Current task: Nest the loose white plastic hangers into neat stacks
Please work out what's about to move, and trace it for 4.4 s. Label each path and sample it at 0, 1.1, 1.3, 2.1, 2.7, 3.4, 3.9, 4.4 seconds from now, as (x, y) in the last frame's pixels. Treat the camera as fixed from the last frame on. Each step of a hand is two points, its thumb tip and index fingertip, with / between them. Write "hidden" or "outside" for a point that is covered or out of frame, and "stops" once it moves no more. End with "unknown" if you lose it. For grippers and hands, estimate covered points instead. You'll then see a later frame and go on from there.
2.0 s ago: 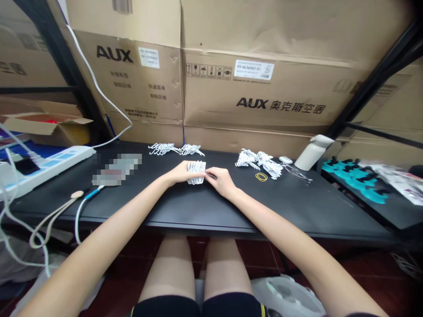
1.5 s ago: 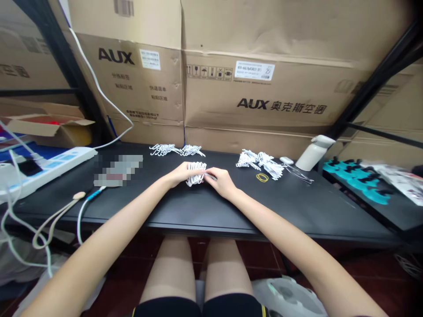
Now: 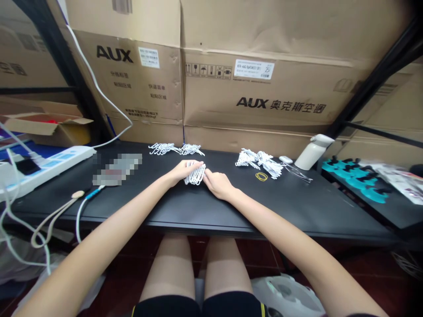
bunch of white plastic hangers: (196, 174) (194, 176) (193, 177) (196, 173) (198, 169) (201, 166) (207, 162) (205, 163)
right hand: (203, 177)/(204, 177) (201, 179)/(202, 177) (200, 181)/(201, 174) (203, 176)/(204, 174) (205, 174)/(205, 172) (207, 171)/(206, 171) (212, 168)/(210, 170) (209, 169)/(208, 171)

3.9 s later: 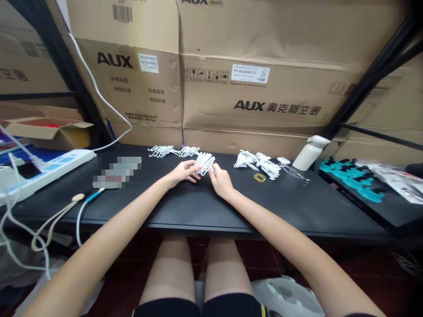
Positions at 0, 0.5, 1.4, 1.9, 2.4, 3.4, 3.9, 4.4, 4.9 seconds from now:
bunch of white plastic hangers: (206, 164) (204, 165) (199, 170) (199, 170) (199, 171) (196, 173) stops
left hand: (204, 167)/(203, 168) (202, 166)/(202, 169) (202, 164)/(204, 177) stops
right hand: (210, 169)/(209, 172) (208, 171)/(207, 173) (205, 175)/(204, 174) stops

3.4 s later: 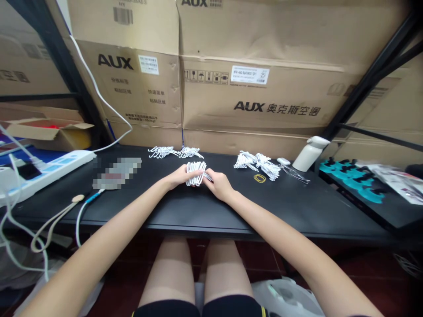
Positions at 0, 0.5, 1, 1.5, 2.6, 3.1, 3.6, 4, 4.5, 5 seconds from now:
bunch of white plastic hangers: (196, 173) (197, 173) (196, 173) (196, 173) (195, 174) (195, 175) (195, 174) (195, 174) (192, 169) (188, 165)
left hand: (204, 172)/(202, 178) (204, 172)/(202, 176) (204, 172)/(203, 175) (203, 171)/(203, 175) (204, 173)/(205, 176) (204, 179)/(202, 178) (204, 175)/(204, 176) (204, 172)/(203, 176) (202, 165)/(201, 167) (198, 161)/(197, 163)
right hand: (203, 178)/(203, 179) (202, 178)/(203, 178) (202, 178)/(202, 177) (203, 177)/(203, 176) (202, 179)/(203, 176) (202, 179)/(203, 181) (203, 176)/(203, 177) (203, 176)/(202, 178) (230, 157)/(229, 159) (258, 179)/(257, 178)

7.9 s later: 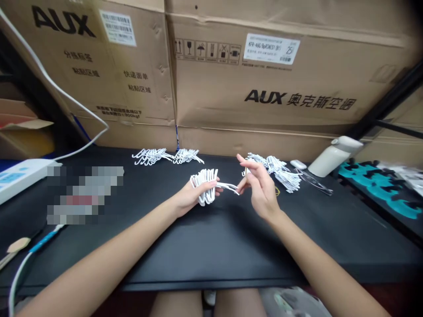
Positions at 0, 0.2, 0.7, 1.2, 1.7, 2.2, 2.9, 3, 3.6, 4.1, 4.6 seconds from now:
yellow rubber band: (246, 173) (248, 170) (234, 176) hidden hidden hidden (227, 184) (226, 185) (240, 181) (242, 177) (236, 179)
left hand: (218, 182)/(219, 180) (215, 179)/(218, 177) (221, 186)/(224, 181) (220, 185)/(220, 187) (210, 176)/(221, 182) (212, 178)/(221, 179) (221, 186)/(222, 182) (220, 186)/(221, 183) (212, 177)/(215, 176) (216, 181)/(216, 182) (218, 184)/(219, 179)
right hand: (248, 173)/(240, 166) (251, 171)/(246, 165) (219, 200)/(217, 174) (219, 200)/(216, 175) (222, 187)/(218, 172) (219, 191)/(217, 173) (216, 195)/(218, 175) (215, 195)/(217, 175) (244, 178)/(244, 179) (234, 183)/(241, 177) (233, 183)/(231, 171)

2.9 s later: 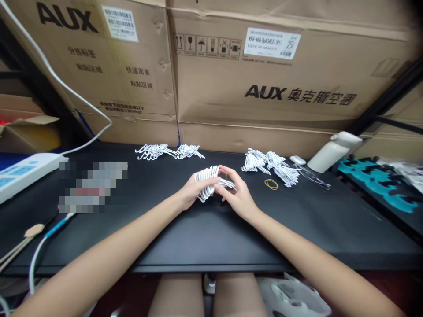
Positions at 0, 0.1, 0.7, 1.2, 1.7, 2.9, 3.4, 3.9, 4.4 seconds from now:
bunch of white plastic hangers: (209, 182) (208, 183) (203, 177) (205, 178) (207, 179) (207, 178) (202, 175) (197, 172) (197, 174)
yellow rubber band: (226, 177) (225, 178) (239, 174) (241, 169) (235, 171) (216, 184) (213, 179) (209, 178) (209, 186)
left hand: (221, 178)/(221, 175) (220, 178)/(220, 176) (212, 170)/(215, 169) (216, 174)/(216, 174) (218, 177)/(219, 172) (218, 175)/(219, 171) (212, 167)/(213, 168) (207, 163)/(208, 165) (207, 164)/(209, 165)
right hand: (216, 187)/(218, 168) (215, 187)/(217, 168) (243, 171)/(243, 172) (233, 175)/(240, 170) (232, 175)/(230, 164) (210, 191)/(217, 194) (213, 186)/(217, 197) (211, 185)/(213, 190) (212, 185)/(214, 186)

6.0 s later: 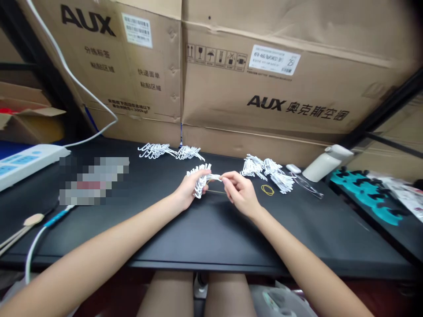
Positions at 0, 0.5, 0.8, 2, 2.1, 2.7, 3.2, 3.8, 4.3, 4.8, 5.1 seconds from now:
bunch of white plastic hangers: (202, 180) (212, 190) (212, 191) (222, 200) (221, 200) (222, 198) (220, 196) (215, 189) (217, 181) (216, 184) (218, 180)
left hand: (211, 171)/(211, 175) (221, 189)/(224, 191) (221, 193)/(222, 191) (223, 215)/(230, 197) (223, 214)/(230, 198) (226, 211)/(223, 195) (228, 203)/(225, 194) (220, 194)/(222, 184) (216, 189)/(219, 176) (210, 185)/(222, 172) (205, 184)/(220, 171)
right hand: (223, 181)/(220, 182) (226, 177)/(225, 181) (227, 173)/(229, 179) (209, 205)/(209, 192) (209, 204)/(208, 193) (213, 204)/(213, 195) (231, 173)/(231, 175) (225, 188)/(222, 189) (232, 174)/(231, 177) (221, 185)/(225, 180) (216, 189)/(225, 178)

